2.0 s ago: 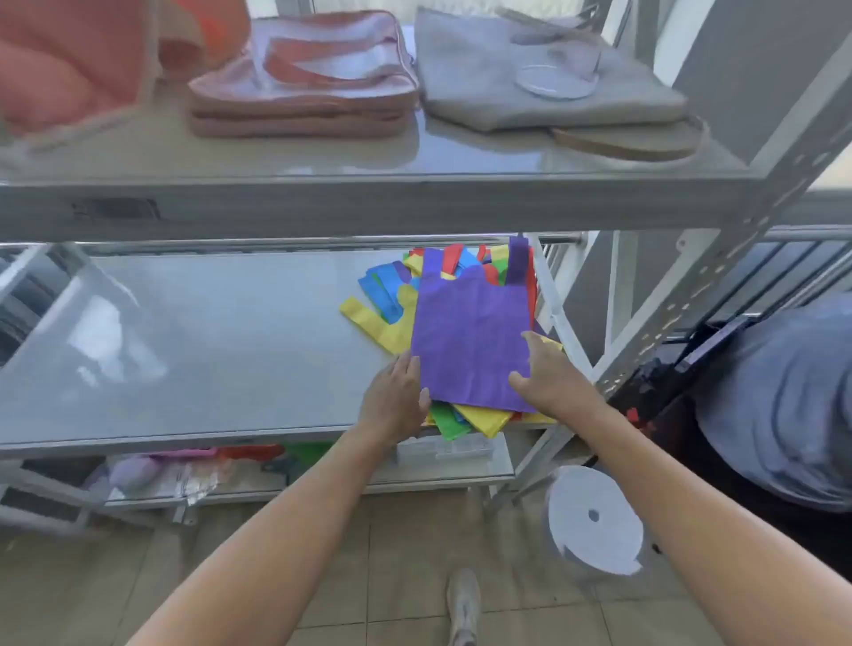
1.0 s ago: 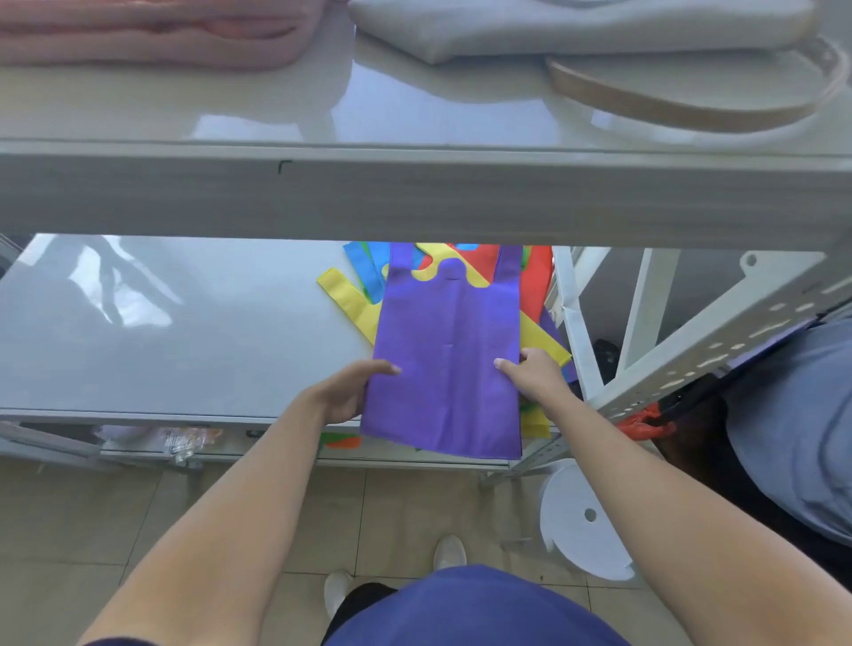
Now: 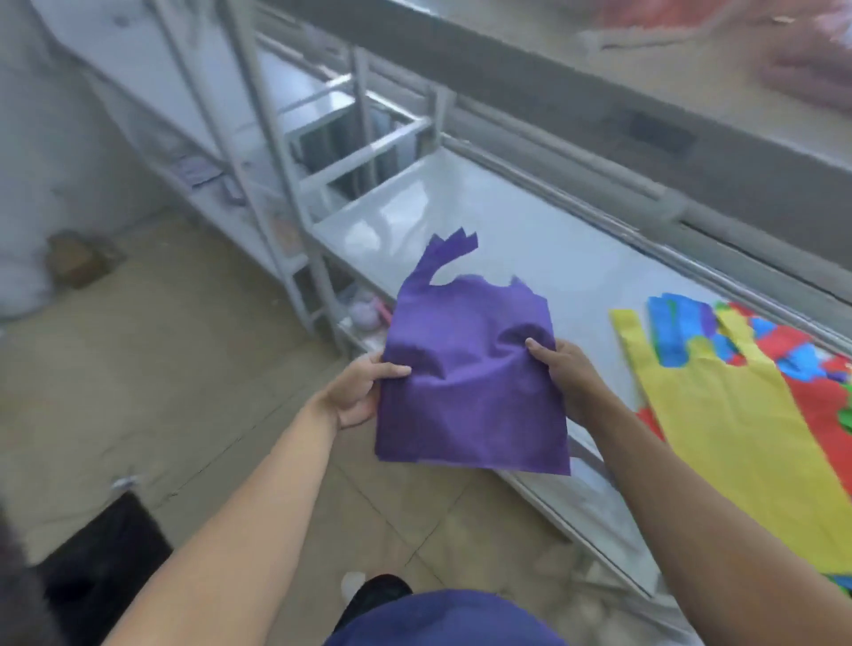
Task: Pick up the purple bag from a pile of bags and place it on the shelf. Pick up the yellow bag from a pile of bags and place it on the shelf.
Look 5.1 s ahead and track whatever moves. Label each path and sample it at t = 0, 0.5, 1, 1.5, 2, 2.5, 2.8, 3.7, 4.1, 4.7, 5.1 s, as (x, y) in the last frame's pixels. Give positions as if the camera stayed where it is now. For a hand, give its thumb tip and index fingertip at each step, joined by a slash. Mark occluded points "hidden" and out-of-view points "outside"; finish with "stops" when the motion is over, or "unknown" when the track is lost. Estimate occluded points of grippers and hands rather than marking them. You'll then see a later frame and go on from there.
purple bag: (471, 366) (215, 303) (94, 220) (16, 131) (105, 46) (166, 62) (180, 80) stops
left hand: (408, 375)/(425, 364) (144, 305)/(159, 295) (20, 212)/(34, 220) outside (63, 21)/(74, 24) (148, 56)/(154, 56) (157, 68)/(167, 51) (105, 50)/(116, 25) (94, 107)/(114, 76) (254, 259)/(288, 240) (428, 369)/(479, 352)
right hand: (525, 346)/(513, 351) (262, 269)/(256, 273) (129, 180)/(126, 184) (49, 105)/(43, 105) (127, 38)/(127, 34) (164, 64)/(172, 62) (182, 85)/(202, 84) (104, 56)/(120, 30) (70, 103)/(77, 81) (206, 292)/(235, 290) (419, 401)/(487, 412)

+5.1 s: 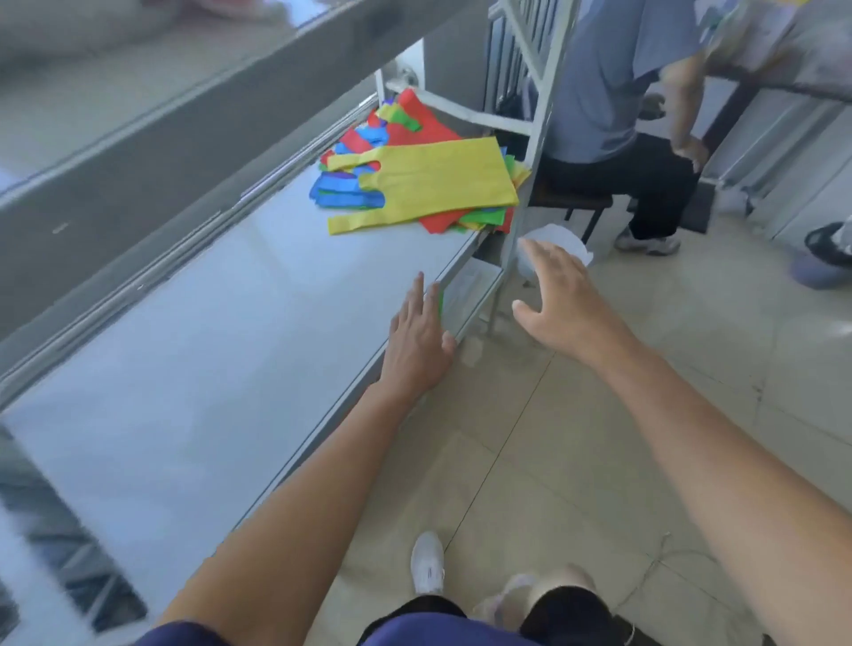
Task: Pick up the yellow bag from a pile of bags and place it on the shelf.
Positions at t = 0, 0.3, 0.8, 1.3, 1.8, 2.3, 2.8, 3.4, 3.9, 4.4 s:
yellow bag: (433, 180) (433, 180) (433, 180) (444, 177) (456, 192) (478, 292) (482, 547) outside outside outside
left hand: (445, 336)/(432, 285) (488, 252)/(464, 212) (466, 211)/(461, 209) (454, 191)/(447, 193) (462, 196)/(459, 204) (501, 326)/(487, 330) outside outside unknown
right hand: (517, 300)/(527, 238) (555, 197)/(557, 153) (490, 153)/(477, 136) (449, 152)/(442, 137) (446, 156)/(446, 157) (450, 245)/(453, 253) (425, 497)/(419, 501) outside outside outside

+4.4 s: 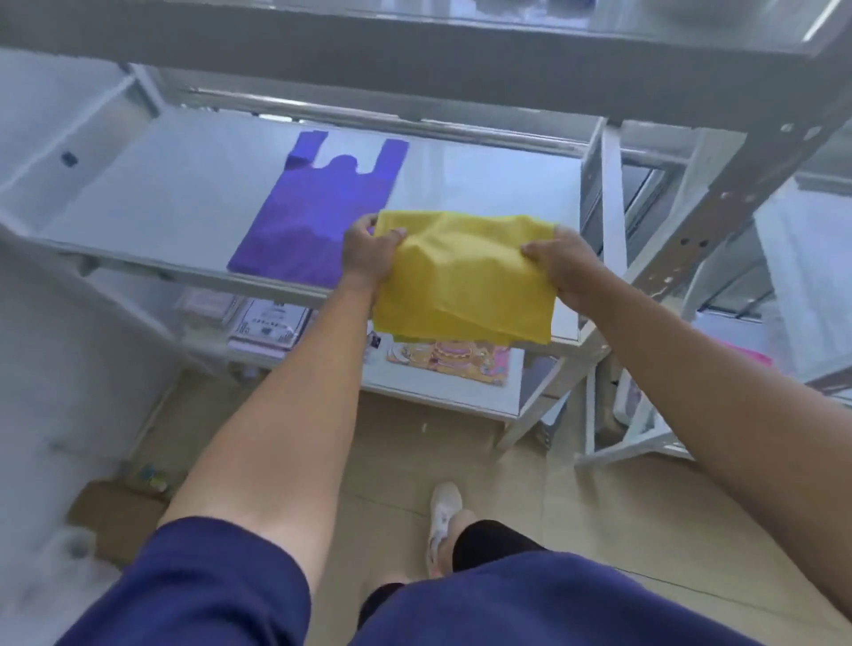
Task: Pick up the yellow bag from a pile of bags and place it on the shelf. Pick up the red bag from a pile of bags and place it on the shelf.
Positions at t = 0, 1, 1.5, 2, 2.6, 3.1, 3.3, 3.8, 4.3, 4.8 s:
yellow bag: (466, 264) (474, 244) (472, 234) stops
left hand: (402, 231)/(393, 227) (420, 237)/(421, 208) (427, 267)/(432, 216) (656, 459)/(750, 399) outside outside outside outside outside outside
right hand: (520, 250)/(517, 244) (528, 262)/(532, 229) (518, 280)/(541, 241) (832, 539)/outside outside outside outside outside outside outside

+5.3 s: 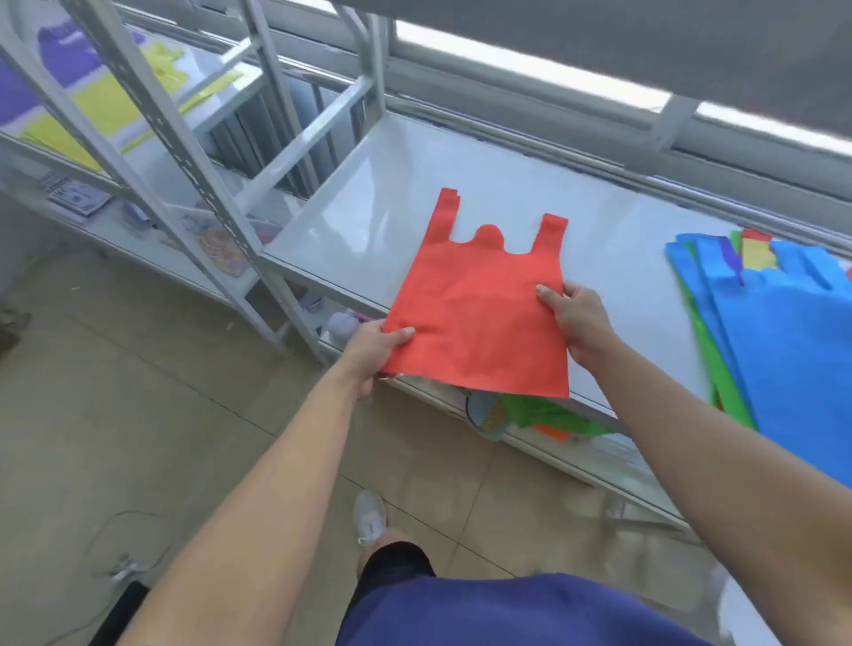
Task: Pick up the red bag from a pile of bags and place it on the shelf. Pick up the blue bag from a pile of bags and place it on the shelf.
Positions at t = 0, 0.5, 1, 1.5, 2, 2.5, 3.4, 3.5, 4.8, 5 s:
red bag: (479, 313) (403, 230) (395, 221) stops
blue bag: (792, 353) (792, 353) (792, 353) (792, 353) (792, 353) (792, 353) (746, 385) (748, 385) (631, 384) (591, 338)
left hand: (413, 333)/(415, 333) (349, 231)/(345, 239) (329, 221)/(324, 209) (361, 215)/(357, 181) (606, 330)/(614, 282) (754, 423)/(738, 392) (764, 444)/(748, 431) (763, 451)/(748, 438) (591, 436)/(590, 427) (546, 376)/(546, 365)
right hand: (536, 290)/(534, 288) (438, 265)/(438, 263) (432, 255)/(433, 252) (477, 246)/(506, 207) (748, 353)/(810, 306) outside outside outside (721, 401)/(705, 392) (660, 342)/(651, 338)

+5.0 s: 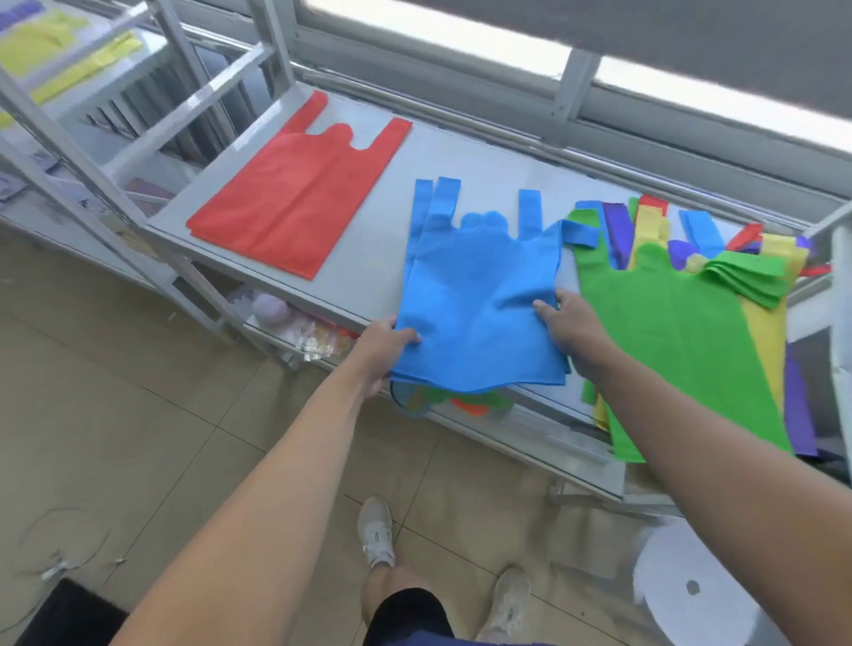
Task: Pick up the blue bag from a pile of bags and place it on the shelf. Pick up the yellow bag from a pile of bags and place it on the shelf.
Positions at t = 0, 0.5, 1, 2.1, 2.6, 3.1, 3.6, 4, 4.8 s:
blue bag: (479, 304) (437, 220) (432, 233) (517, 261) stops
green bag: (686, 349) (686, 349) (686, 349) (686, 349) (664, 337) (686, 324) (697, 328) (708, 332) (669, 380)
yellow bag: (769, 333) (769, 333) (769, 333) (769, 333) (769, 333) (769, 333) (659, 403) (671, 408) (552, 406)
left hand: (419, 339)/(424, 330) (374, 265)/(375, 253) (376, 265)/(381, 246) (650, 426)/(638, 383) (657, 385)/(664, 376) (635, 451)/(628, 393) (657, 351)/(641, 367) (676, 330)/(668, 365) (609, 375)/(596, 378)
right hand: (535, 303)/(529, 300) (503, 259)/(501, 255) (487, 281)/(497, 280) (686, 431)/(686, 386) (686, 430)/(681, 394) (755, 383)/(739, 394) (769, 388)/(747, 389) (772, 416)/(747, 390) (745, 458)/(688, 426)

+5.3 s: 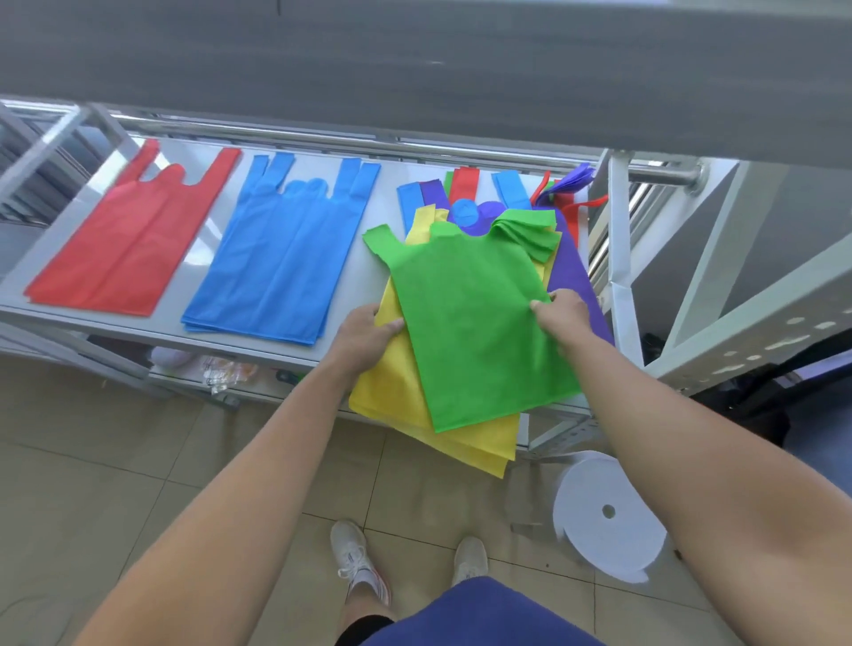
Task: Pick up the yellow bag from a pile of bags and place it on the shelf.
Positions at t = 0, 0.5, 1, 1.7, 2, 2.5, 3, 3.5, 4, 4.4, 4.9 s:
green bag: (477, 324) (496, 309) stops
yellow bag: (395, 373) (279, 322) (44, 387) outside outside outside outside outside outside outside outside
left hand: (401, 317)/(402, 313) (275, 255)/(283, 255) (3, 378)/(28, 356) outside outside outside outside outside outside outside outside
right hand: (533, 303)/(545, 306) (505, 303)/(508, 268) (172, 334)/(176, 337) outside outside outside outside outside outside outside outside

